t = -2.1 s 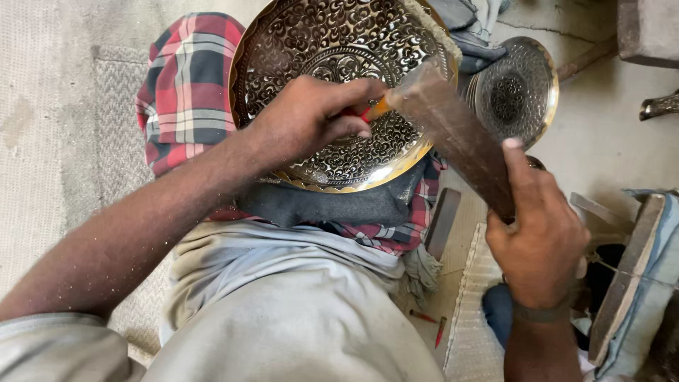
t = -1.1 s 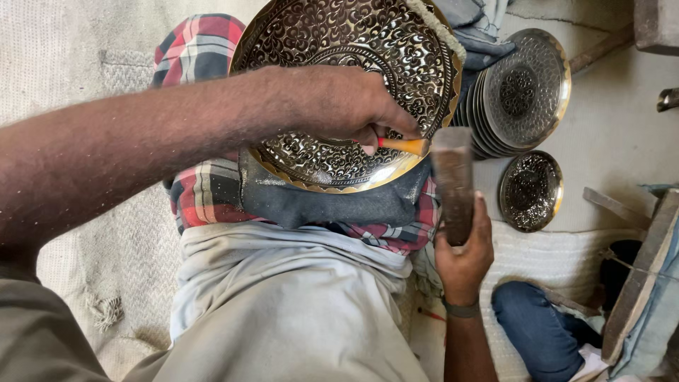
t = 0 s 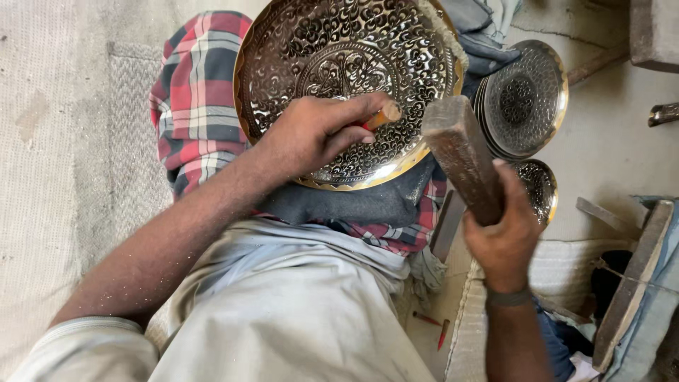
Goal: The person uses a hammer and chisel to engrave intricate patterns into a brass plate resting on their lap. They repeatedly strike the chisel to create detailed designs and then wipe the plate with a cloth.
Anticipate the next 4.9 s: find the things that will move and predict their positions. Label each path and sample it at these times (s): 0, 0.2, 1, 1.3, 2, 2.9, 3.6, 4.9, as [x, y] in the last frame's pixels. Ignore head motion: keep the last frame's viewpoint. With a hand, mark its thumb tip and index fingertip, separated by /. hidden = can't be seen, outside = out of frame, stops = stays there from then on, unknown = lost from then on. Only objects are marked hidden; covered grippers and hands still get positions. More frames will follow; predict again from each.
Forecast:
orange-handled chisel: [379, 118] [381, 115] [378, 127] [378, 134] [371, 139] [363, 144] [361, 144] [368, 143]
wooden bar mallet: [465, 161] [559, 142] [514, 146] [558, 152] [446, 168] [466, 173] [448, 177] [527, 205]
left hand: [371, 145]/[386, 99] [372, 141]/[391, 96] [369, 148]/[395, 110] [365, 151]/[396, 116] [355, 158]/[392, 125] [346, 159]/[389, 133] [337, 157]/[385, 138] [345, 144]/[393, 146]
right hand: [471, 211]/[503, 172] [494, 177]/[529, 147] [483, 193]/[512, 151] [481, 196]/[516, 176] [457, 219]/[478, 181] [428, 220]/[451, 189] [432, 219]/[457, 187] [451, 214]/[477, 207]

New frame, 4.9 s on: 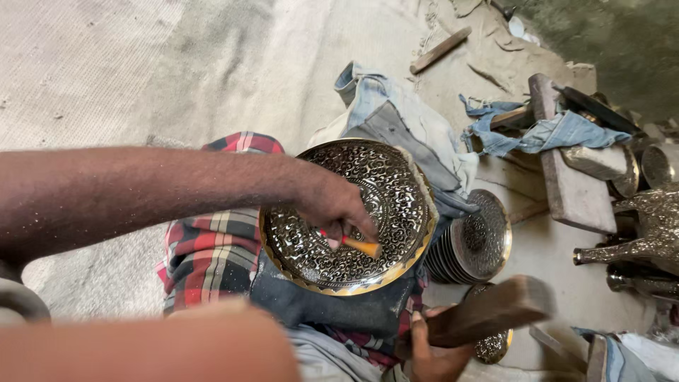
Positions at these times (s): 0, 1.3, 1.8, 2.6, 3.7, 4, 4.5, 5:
orange-handled chisel: [359, 245] [377, 209] [318, 203] [360, 228] [358, 226] [362, 229] stops
wooden bar mallet: [483, 316] [420, 279] [446, 177] [431, 254] [455, 263] [513, 283] [494, 268] [423, 263]
left hand: [341, 243]/[378, 250] [371, 218]/[378, 219] [318, 210]/[322, 190] [350, 245]/[369, 217] [346, 242]/[375, 218] [346, 242]/[374, 219] stops
right hand: [420, 318]/[442, 314] [390, 309]/[413, 289] [421, 233]/[456, 206] [425, 288]/[449, 263] [425, 301]/[454, 277] [431, 297]/[463, 271] [425, 296]/[450, 270] [424, 299]/[446, 274]

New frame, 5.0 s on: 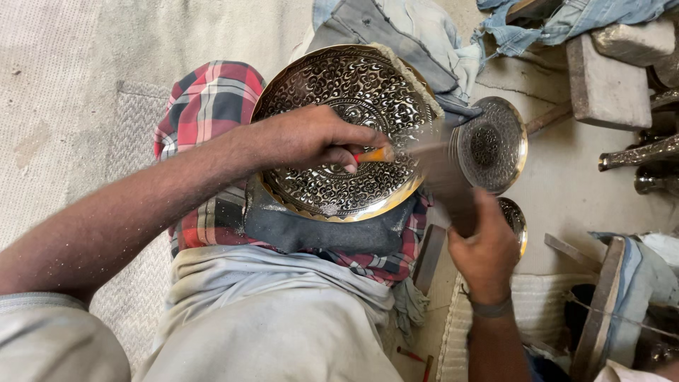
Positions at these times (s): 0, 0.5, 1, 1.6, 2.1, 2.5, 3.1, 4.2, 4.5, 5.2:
orange-handled chisel: [371, 156] [368, 157] [372, 137] [372, 145] [373, 135] [381, 152] [379, 157] [379, 132] [370, 138] [375, 147]
wooden bar mallet: [448, 183] [475, 186] [523, 155] [506, 163] [462, 175] [456, 194] [453, 199] [469, 206] [463, 177] [463, 174]
left hand: [357, 166]/[391, 143] [353, 168]/[386, 146] [363, 158]/[376, 121] [365, 166]/[377, 135] [365, 160]/[382, 124] [364, 168]/[398, 144] [364, 170]/[399, 149] [370, 152]/[394, 114] [361, 160]/[381, 123] [360, 170]/[383, 134]
right hand: [450, 220]/[475, 191] [445, 232]/[468, 202] [433, 192]/[468, 169] [493, 214]/[519, 159] [484, 218]/[501, 174] [434, 226]/[469, 200] [442, 236]/[466, 210] [432, 237]/[457, 208] [452, 218]/[486, 182] [456, 221]/[485, 186]

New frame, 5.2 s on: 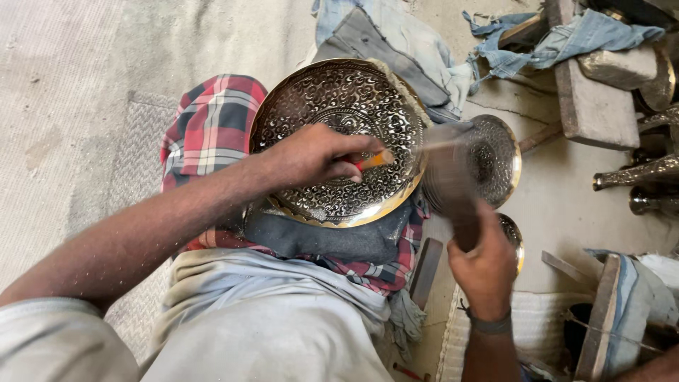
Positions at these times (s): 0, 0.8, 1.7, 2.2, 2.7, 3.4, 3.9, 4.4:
orange-handled chisel: [372, 161] [380, 189] [372, 125] [368, 137] [373, 144] [369, 145] [364, 141] [354, 136]
wooden bar mallet: [456, 189] [424, 226] [462, 223] [439, 170] [508, 182] [448, 175] [506, 163] [434, 152]
left hand: [358, 183]/[380, 149] [365, 197]/[399, 187] [366, 143]/[389, 115] [360, 152]/[387, 129] [359, 159]/[390, 134] [354, 162]/[386, 137] [348, 158]/[376, 129] [344, 155]/[367, 125]
right hand: [451, 234]/[478, 200] [421, 254]/[444, 236] [418, 253]/[450, 232] [457, 210]/[485, 178] [448, 217]/[474, 192] [452, 215]/[472, 187] [447, 210]/[477, 178] [453, 195]/[466, 158]

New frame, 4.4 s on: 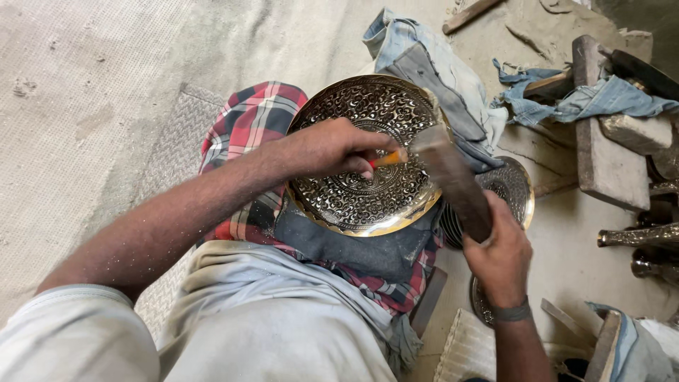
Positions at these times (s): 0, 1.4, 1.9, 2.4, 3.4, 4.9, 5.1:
engraved brass plate: [368, 155] [368, 155] [368, 155] [368, 155] [310, 206] [393, 149] [450, 105]
orange-handled chisel: [386, 159] [353, 148] [342, 160] [367, 223] [341, 254] [361, 53] [412, 21]
wooden bar mallet: [454, 186] [466, 138] [479, 169] [496, 236] hidden hidden [432, 312]
left hand: [373, 175]/[399, 151] [352, 170]/[354, 133] [349, 172]/[338, 147] [361, 235]/[373, 219] [320, 260]/[335, 238] [369, 68]/[356, 91] [412, 34]/[406, 51]
right hand: [467, 230]/[485, 196] [492, 202]/[492, 145] [488, 178]/[468, 128] [459, 246]/[507, 240] [421, 239]/[416, 234] [504, 249]/[546, 208] [521, 179]/[525, 145]

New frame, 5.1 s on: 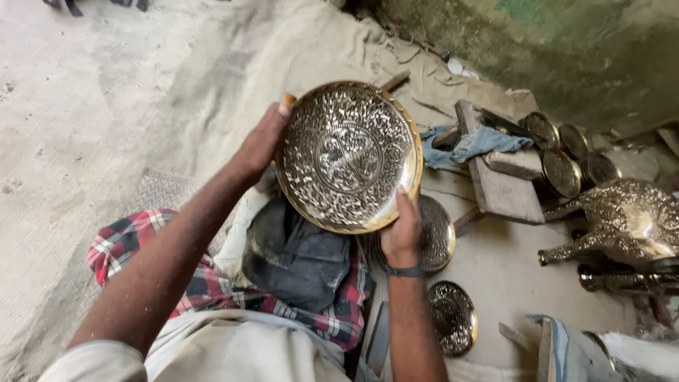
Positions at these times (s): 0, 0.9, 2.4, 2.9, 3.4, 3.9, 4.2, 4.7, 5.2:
engraved brass plate: [349, 157] [315, 199] [299, 272] [307, 200] [302, 199] [339, 204] [466, 151] [404, 177] [393, 181]
orange-handled chisel: [286, 103] [230, 201] [244, 222] [245, 137] [244, 126] [257, 167] [255, 256] [261, 255] [313, 210]
twisted rope: [321, 205] [321, 205] [321, 205] [321, 205] [321, 205] [321, 205] [321, 205] [321, 205] [318, 220]
left hand: [285, 109]/[292, 122] [237, 205]/[250, 213] [244, 232]/[247, 214] [252, 137]/[252, 159] [243, 128]/[252, 155] [261, 175]/[266, 190] [257, 259]/[250, 251] [258, 262]/[259, 246] [290, 214]/[308, 198]
right hand: [401, 196]/[404, 174] [345, 258]/[359, 225] [350, 294]/[364, 275] [352, 256]/[364, 223] [349, 255]/[354, 224] [383, 249]/[381, 220] [439, 210]/[472, 212] [381, 209]/[377, 201] [426, 271]/[423, 277]

